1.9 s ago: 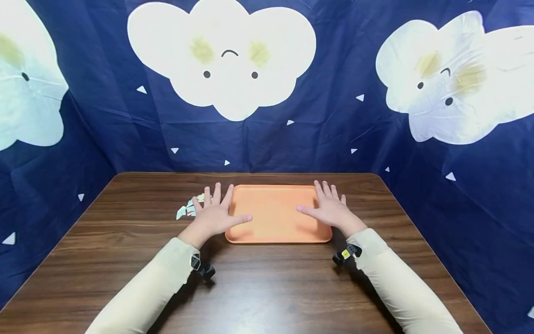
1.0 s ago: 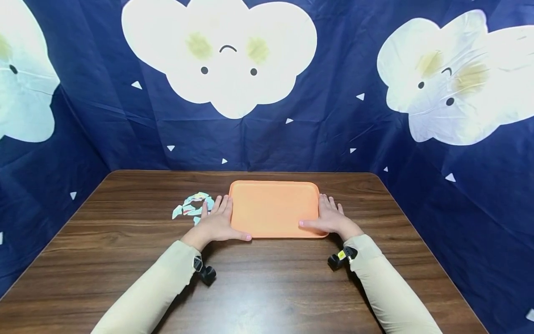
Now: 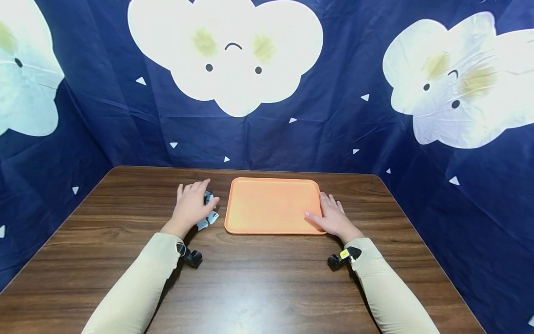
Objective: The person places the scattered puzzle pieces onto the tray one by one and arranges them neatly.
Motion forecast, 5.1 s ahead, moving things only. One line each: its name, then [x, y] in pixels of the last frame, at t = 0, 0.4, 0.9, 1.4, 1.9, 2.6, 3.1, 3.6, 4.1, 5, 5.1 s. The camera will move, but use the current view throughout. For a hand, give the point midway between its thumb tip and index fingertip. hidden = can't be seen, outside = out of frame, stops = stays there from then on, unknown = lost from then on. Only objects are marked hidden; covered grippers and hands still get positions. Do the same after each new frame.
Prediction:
light blue puzzle piece with yellow patch: [202, 193] [202, 193] [203, 194] [202, 191] [213, 188] [233, 189] [243, 188] [252, 188] stops
left hand: [206, 190] [192, 191] [190, 195] [190, 194] [202, 190] [225, 191] [234, 190] [242, 190] [246, 193] [240, 186] [234, 187]

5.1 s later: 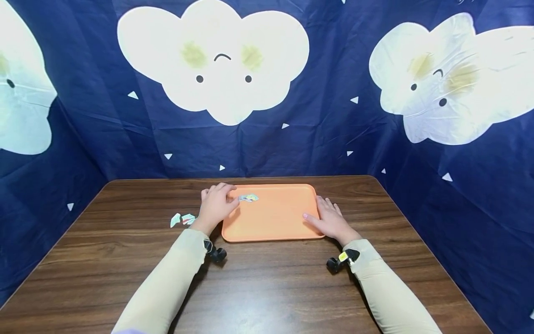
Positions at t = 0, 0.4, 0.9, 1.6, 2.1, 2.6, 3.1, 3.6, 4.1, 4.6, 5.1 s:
light blue puzzle piece with dark dot: [207, 210] [207, 210] [207, 210] [207, 206] [207, 204] [206, 205] [211, 198] [227, 196] [244, 193] [259, 193] [268, 194]
left hand: [230, 194] [213, 201] [199, 210] [196, 207] [198, 206] [198, 207] [203, 201] [221, 199] [237, 196] [253, 195] [262, 197]

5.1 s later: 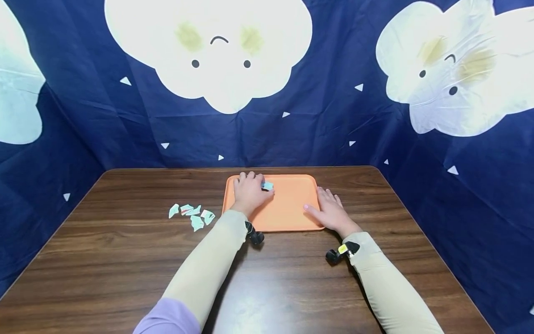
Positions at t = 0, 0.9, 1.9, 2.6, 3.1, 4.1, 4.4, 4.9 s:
left hand: [261, 189] [266, 193] [226, 186] [186, 196] [166, 202] [190, 209] [184, 211] [185, 222]

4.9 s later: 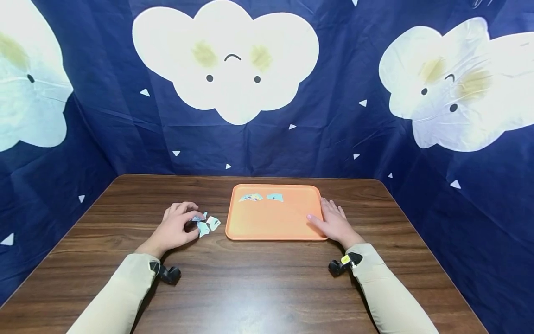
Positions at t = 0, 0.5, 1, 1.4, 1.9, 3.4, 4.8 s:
plain light blue puzzle piece: [204, 228] [202, 231] [202, 230] [204, 230] [205, 231] [265, 200] [297, 201]
left hand: [192, 226] [192, 232] [192, 232] [193, 233] [191, 234] [253, 200] [285, 200]

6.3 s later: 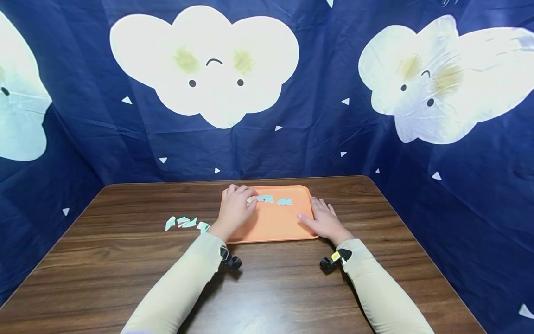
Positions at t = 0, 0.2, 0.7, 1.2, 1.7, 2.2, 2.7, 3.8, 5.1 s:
blue and white puzzle piece with dark mark: [203, 226] [203, 226] [203, 226] [203, 226] [204, 227] [203, 225] [211, 216] [266, 203] [300, 204]
left hand: [250, 198] [237, 199] [213, 210] [201, 221] [199, 226] [199, 224] [206, 214] [262, 200] [296, 203]

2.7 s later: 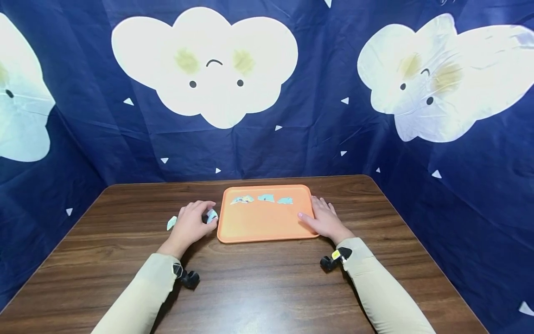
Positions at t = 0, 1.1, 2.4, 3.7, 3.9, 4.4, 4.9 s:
blue and white puzzle piece with dark mark: [212, 215] [266, 203] [300, 203] stops
left hand: [207, 213] [263, 200] [296, 203] [286, 195] [274, 198] [231, 206] [185, 214]

